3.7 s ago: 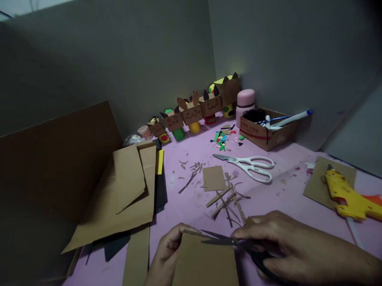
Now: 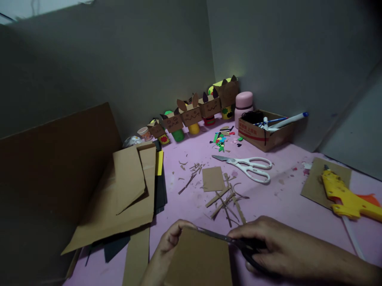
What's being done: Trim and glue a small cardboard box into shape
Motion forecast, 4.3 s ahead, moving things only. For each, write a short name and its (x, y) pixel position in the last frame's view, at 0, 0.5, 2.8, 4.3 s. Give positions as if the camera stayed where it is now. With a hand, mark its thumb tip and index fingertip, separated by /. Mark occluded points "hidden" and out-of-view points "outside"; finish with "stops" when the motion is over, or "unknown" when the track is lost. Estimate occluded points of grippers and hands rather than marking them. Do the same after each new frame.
small cardboard box: (200, 259) (202, 259) (203, 221) (184, 215)
black-handled scissors: (239, 244) (238, 244) (235, 209) (234, 211)
left hand: (196, 243)/(193, 236) (201, 244)/(192, 241) (177, 237)/(182, 229) (166, 232)/(169, 221)
right hand: (260, 264)/(238, 268) (261, 263)/(238, 269) (227, 221)/(226, 206) (221, 221)/(223, 208)

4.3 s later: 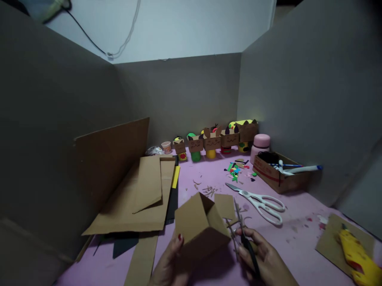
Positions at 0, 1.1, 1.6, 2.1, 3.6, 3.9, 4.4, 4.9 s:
small cardboard box: (201, 226) (168, 211) (169, 215) (170, 212) (173, 211) (173, 211) (180, 215) (196, 222)
black-handled scissors: (245, 240) hidden hidden outside stops
bunch of thin cardboard trimmings: (235, 223) (235, 223) (235, 223) (235, 223) (235, 223) (213, 195) (213, 199) (213, 199)
left hand: (184, 236)/(188, 227) (148, 218)/(156, 208) (151, 220)/(160, 212) (153, 218)/(162, 212) (154, 216)/(162, 204) (156, 216)/(160, 203) (165, 222)/(169, 213) (173, 225)/(182, 210)

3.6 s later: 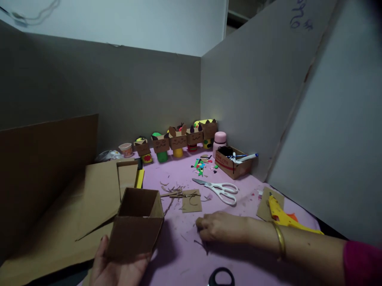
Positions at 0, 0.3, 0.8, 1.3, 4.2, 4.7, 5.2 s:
small cardboard box: (136, 225) (136, 225) (145, 227) (164, 228) hidden hidden (174, 267)
black-handled scissors: (220, 279) (220, 279) (220, 279) (220, 279) (232, 233) (219, 225) (214, 230)
left hand: (109, 239)/(120, 220) (111, 238)/(117, 220) (125, 240)/(130, 228) (135, 241)/(146, 220) unknown
right hand: (204, 238)/(205, 242) (196, 206)/(191, 202) (196, 217)/(188, 209) (186, 214)/(189, 227) (235, 236)/(232, 244) (224, 222)/(211, 226) (216, 245)/(204, 229)

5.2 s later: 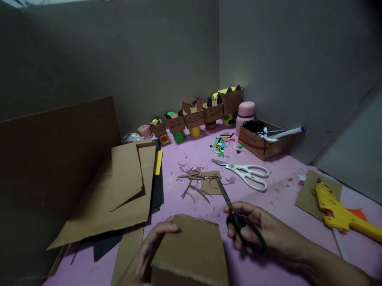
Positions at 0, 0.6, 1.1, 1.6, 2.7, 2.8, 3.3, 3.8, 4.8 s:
small cardboard box: (190, 253) (188, 253) (187, 253) (184, 254) (187, 256) (190, 257) (189, 257) (195, 258) (201, 257)
black-handled scissors: (235, 217) (241, 238) (239, 239) (240, 239) (239, 243) stops
right hand: (238, 238)/(224, 214) (246, 260)/(228, 233) (241, 264)/(227, 237) (246, 257)/(233, 252) (247, 276)/(232, 253) (249, 280)/(233, 255) (250, 276)/(244, 263) (248, 273)/(241, 260) (245, 270)/(238, 259)

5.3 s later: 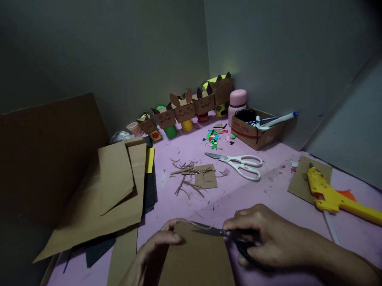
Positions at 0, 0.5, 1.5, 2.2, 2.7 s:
small cardboard box: (196, 256) (196, 256) hidden (205, 254) (204, 255)
left hand: outside/(173, 243) outside/(169, 215) unknown
right hand: (243, 265)/(230, 253) (241, 264)/(229, 250) (240, 258)/(229, 247) (242, 262)/(230, 252) (241, 255)/(229, 249)

